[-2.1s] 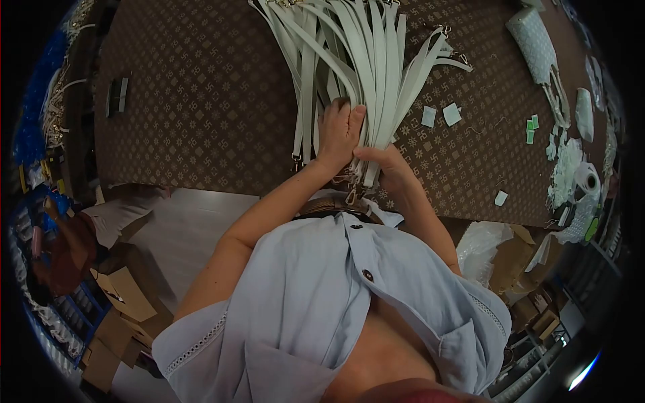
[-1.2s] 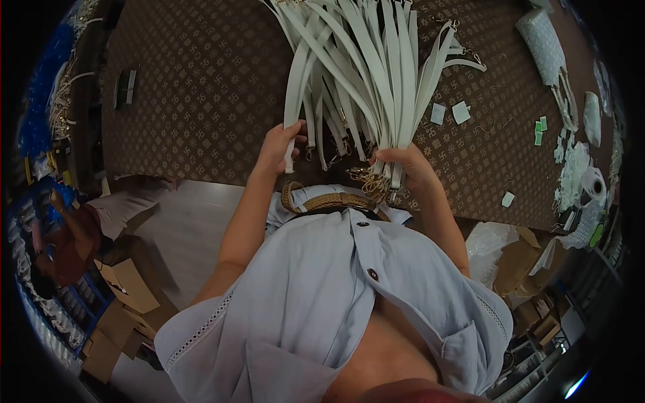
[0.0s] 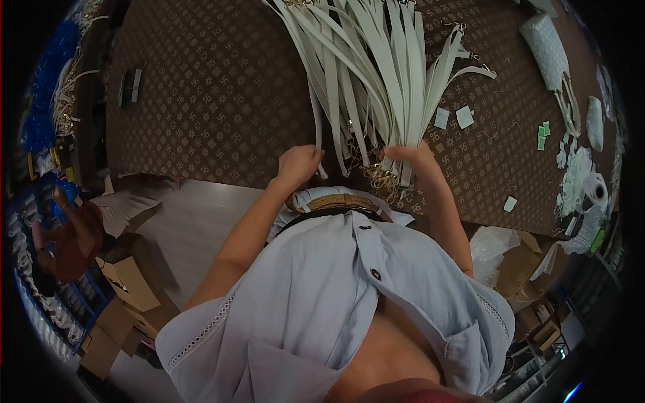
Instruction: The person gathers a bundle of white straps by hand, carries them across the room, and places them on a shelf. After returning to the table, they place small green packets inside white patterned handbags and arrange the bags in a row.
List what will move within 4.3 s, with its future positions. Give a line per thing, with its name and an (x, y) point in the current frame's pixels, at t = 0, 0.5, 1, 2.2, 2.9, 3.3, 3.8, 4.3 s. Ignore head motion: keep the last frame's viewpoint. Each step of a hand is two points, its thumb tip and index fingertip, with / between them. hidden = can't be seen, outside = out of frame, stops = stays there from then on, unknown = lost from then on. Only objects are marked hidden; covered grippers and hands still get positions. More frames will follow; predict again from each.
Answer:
bundle of white straps with gold clasps: (383, 89) (392, 87) (392, 87) (395, 80) (415, 78) stops
left hand: (324, 151)/(312, 156) (319, 134)/(321, 141) (323, 111)/(319, 119) (409, 121)/(394, 87) (387, 128)/(359, 131) (383, 119)/(363, 122) (353, 140)/(358, 152) (352, 118)/(335, 114)
right hand: (390, 149)/(387, 139) (393, 152)/(391, 141) (391, 154)/(390, 139) (393, 135)/(382, 120) (425, 141)/(424, 121) (420, 145)/(418, 125) (418, 149)/(417, 128) (418, 149)/(416, 130)

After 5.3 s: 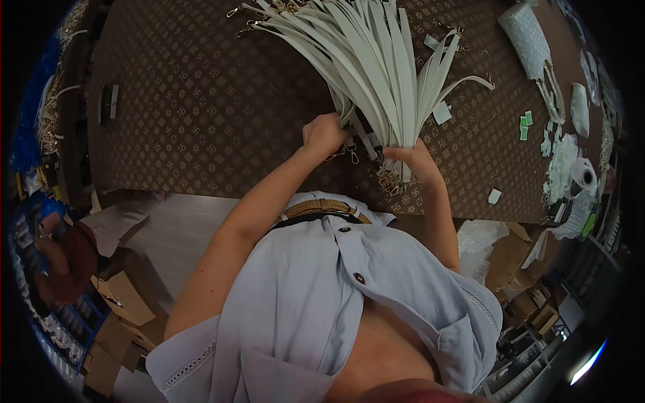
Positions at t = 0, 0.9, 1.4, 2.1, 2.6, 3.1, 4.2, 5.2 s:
bundle of white straps with gold clasps: (375, 81) (380, 80) (377, 86) (355, 94) (346, 95) (357, 113) (569, 328) (302, 400)
left hand: (351, 133)/(340, 124) (348, 136)/(337, 141) (350, 148)/(351, 150) (348, 152)/(349, 147) (366, 180)/(341, 136) (363, 149)/(342, 126) (257, 152)/(263, 143) outside/(303, 391)
right hand: (387, 151)/(386, 135) (390, 149)/(389, 134) (384, 152)/(381, 140) (353, 150)/(346, 147) (343, 156)/(331, 151) (360, 161)/(339, 161) (527, 395)/(558, 344) outside

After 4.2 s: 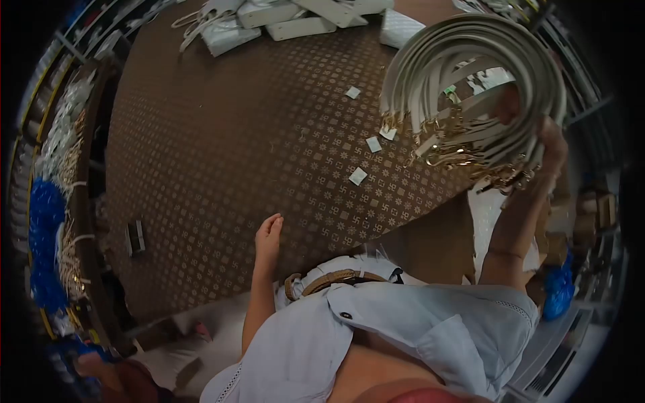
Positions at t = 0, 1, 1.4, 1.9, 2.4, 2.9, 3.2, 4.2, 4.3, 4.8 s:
bundle of white straps with gold clasps: (479, 76) outside outside outside (553, 390) (578, 341) (586, 319) (605, 253) (604, 251) (609, 231)
left hand: (278, 219)/(280, 214) outside outside outside (555, 392)/(555, 391) (586, 334)/(586, 333) (594, 313)/(592, 313) (609, 248)/(607, 248) (610, 248)/(608, 246) (613, 226)/(612, 227)
right hand: (536, 120)/(506, 93) outside outside outside (564, 381)/(564, 379) (577, 350)/(578, 338) (581, 331)/(578, 319) (601, 262)/(600, 254) (600, 257)/(599, 252) (608, 239)/(604, 233)

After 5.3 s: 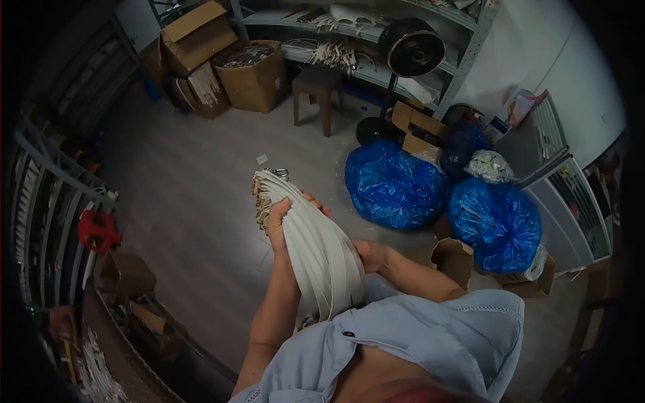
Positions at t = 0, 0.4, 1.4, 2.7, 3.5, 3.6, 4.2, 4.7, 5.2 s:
bundle of white straps with gold clasps: (314, 247) (298, 98) (321, 21) outside outside outside outside stops
left hand: (286, 199)/(299, 189) (291, 71)/(303, 75) (317, 27)/(322, 28) outside outside outside outside outside outside
right hand: (348, 255)/(314, 256) (312, 102)/(286, 114) (329, 13)/(320, 18) outside outside outside outside outside outside

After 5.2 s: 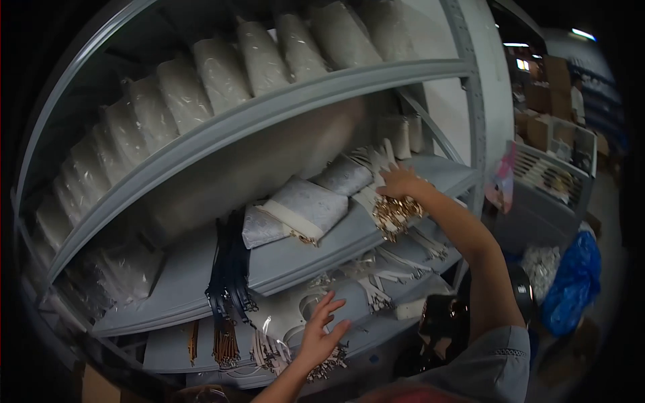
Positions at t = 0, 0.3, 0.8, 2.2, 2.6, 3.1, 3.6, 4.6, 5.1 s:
left hand: (350, 324)/(345, 302) outside outside unknown
right hand: (376, 193)/(381, 173) (402, 299)/(396, 273) unknown

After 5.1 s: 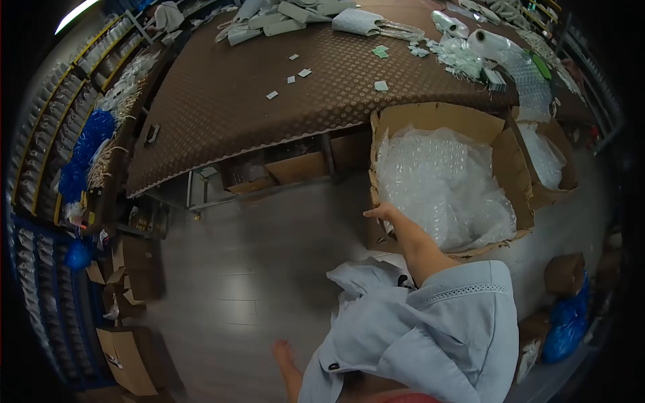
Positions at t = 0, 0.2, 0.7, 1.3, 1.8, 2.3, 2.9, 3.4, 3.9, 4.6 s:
open cardboard box of bubble wrap: (446, 183) (447, 185) (441, 194) (444, 201) (452, 204) (456, 207) (448, 261) (471, 324) hidden hidden
left hand: (284, 341)/(284, 339) (258, 305)/(258, 303) (318, 189)/(316, 190) (388, 152)/(391, 153) (414, 147)/(416, 154) (447, 164)/(445, 173) (419, 194)/(417, 203) (389, 144)/(387, 147) (365, 128)/(366, 131) (366, 43)/(358, 41)
right hand: (366, 216)/(375, 214) (374, 213)/(380, 212) (387, 256)/(387, 253) (369, 254)/(371, 252) (378, 191)/(373, 211) (414, 162)/(399, 177) (371, 248)/(365, 257) (402, 255)/(397, 257) (441, 166)/(441, 169) (427, 43)/(432, 43)

